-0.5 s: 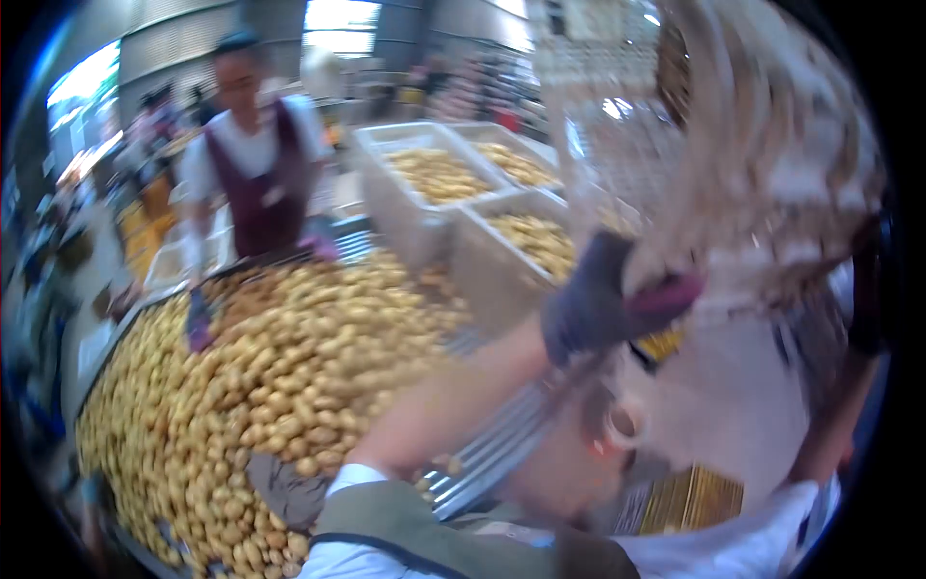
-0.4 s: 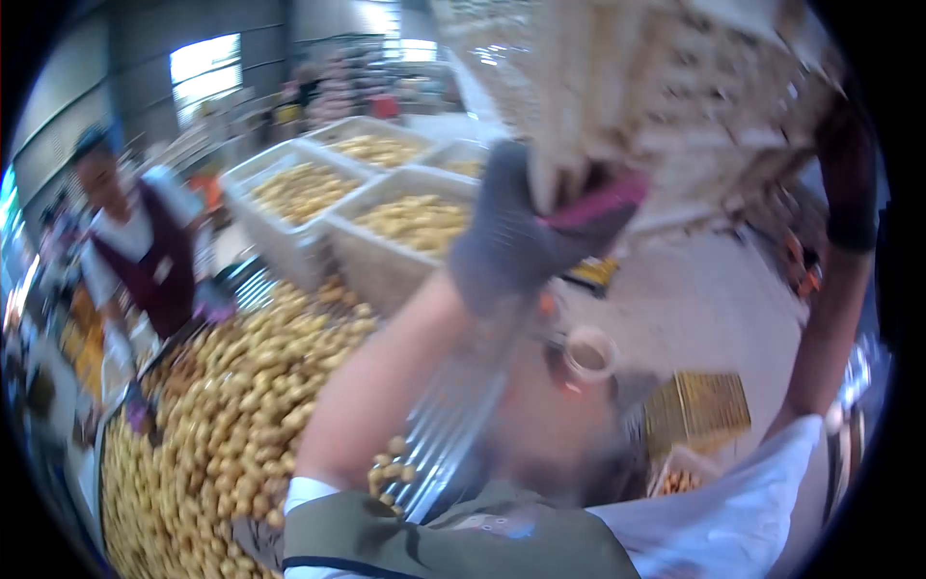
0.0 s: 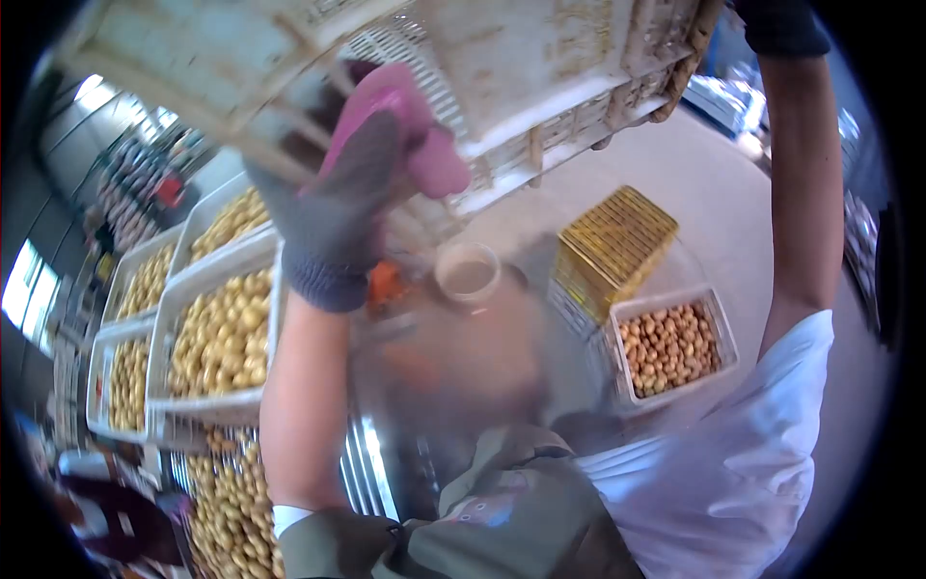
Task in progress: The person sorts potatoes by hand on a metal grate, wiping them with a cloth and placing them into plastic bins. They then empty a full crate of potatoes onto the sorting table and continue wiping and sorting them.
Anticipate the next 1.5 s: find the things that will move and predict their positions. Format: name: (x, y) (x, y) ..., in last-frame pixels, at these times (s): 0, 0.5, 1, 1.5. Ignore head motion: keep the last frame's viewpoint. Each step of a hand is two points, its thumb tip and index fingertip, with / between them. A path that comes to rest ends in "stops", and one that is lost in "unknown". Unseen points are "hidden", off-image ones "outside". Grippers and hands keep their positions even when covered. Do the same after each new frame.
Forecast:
white plastic crate: (420, 94) (528, 78) (635, 129) (635, 191)
left hand: (343, 137)/(355, 131) (504, 120)/(520, 124) (626, 181)/(623, 180) (614, 209)/(618, 198)

